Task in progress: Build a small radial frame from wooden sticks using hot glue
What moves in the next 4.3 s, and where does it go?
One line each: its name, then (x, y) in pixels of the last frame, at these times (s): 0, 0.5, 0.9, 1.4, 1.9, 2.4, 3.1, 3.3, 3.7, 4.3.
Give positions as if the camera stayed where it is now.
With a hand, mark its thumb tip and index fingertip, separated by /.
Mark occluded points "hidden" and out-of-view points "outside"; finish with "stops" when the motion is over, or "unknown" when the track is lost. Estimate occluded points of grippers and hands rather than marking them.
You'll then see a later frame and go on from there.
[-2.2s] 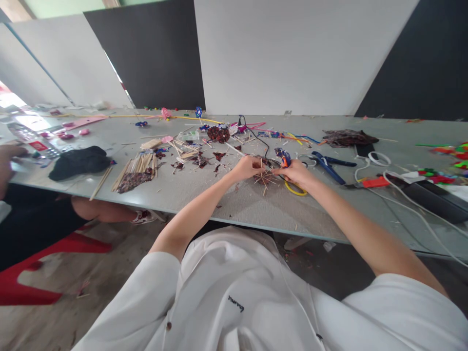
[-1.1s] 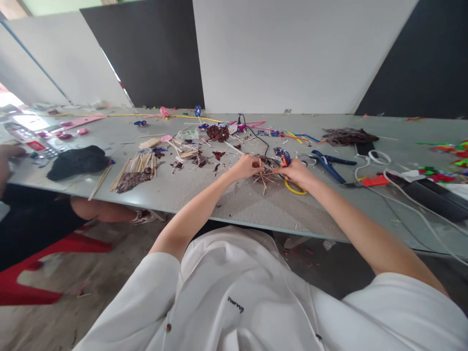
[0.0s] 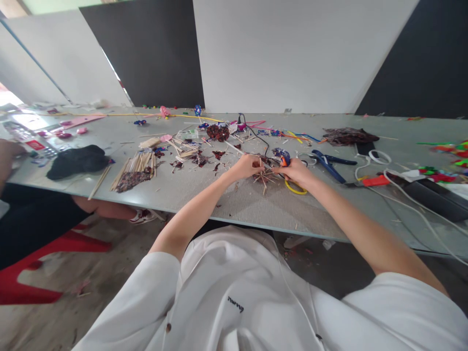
blue hot glue gun: (283, 156) (283, 155) (290, 152) (293, 150) (293, 152) (288, 150) stops
right hand: (269, 168)/(278, 173) (270, 166)/(279, 172) (281, 162)/(290, 162) (287, 164)/(296, 159) (287, 165)/(299, 161) (274, 169)/(283, 165) (271, 171)/(279, 166) (271, 171)/(279, 167) (271, 170)/(279, 167) (269, 168)/(275, 167)

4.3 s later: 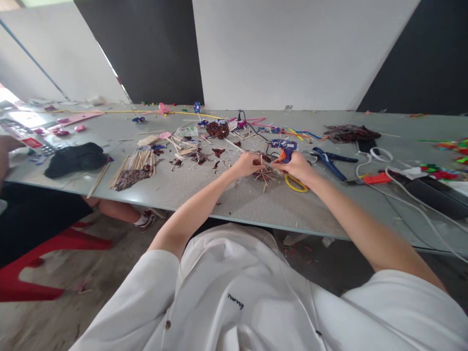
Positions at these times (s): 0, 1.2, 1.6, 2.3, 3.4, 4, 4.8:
blue hot glue gun: (286, 147) (278, 153) (278, 153) (279, 152) (283, 152) stops
right hand: (269, 166)/(275, 165) (264, 171)/(269, 168) (264, 172)/(270, 169) (264, 170)/(270, 167) (269, 169)/(278, 166) (271, 169)/(284, 168) (271, 169)/(284, 170)

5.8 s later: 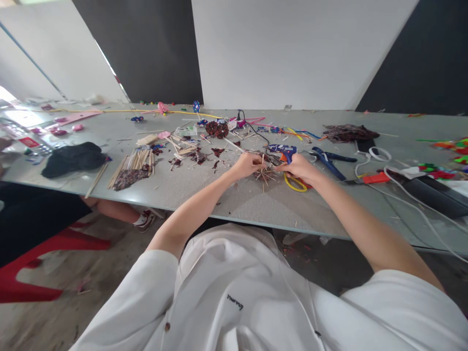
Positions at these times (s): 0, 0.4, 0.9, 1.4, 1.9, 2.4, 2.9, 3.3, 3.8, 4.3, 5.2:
right hand: (271, 169)/(283, 170) (271, 170)/(283, 168) (270, 170)/(282, 169) (271, 169)/(282, 169) (271, 169)/(283, 169) (271, 170)/(282, 169) (271, 169)/(283, 168) (271, 168)/(281, 167) (271, 168)/(281, 166) (271, 165)/(283, 165) (290, 161)/(299, 160)

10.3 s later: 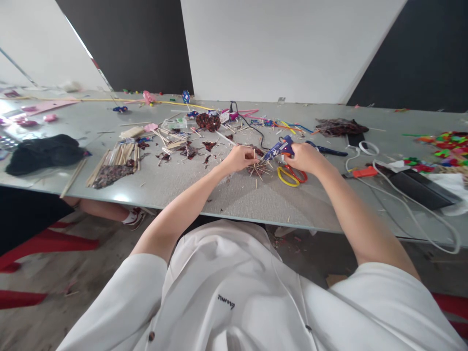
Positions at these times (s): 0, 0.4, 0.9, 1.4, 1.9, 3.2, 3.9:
blue hot glue gun: (280, 148) (280, 148) (280, 148) (279, 148) (279, 149) (279, 147) (293, 134)
right hand: (284, 156)/(287, 155) (282, 157)/(287, 155) (281, 157)/(287, 155) (280, 158)/(286, 154) (278, 159)/(285, 155) (280, 156)/(286, 151) (288, 143)/(294, 143)

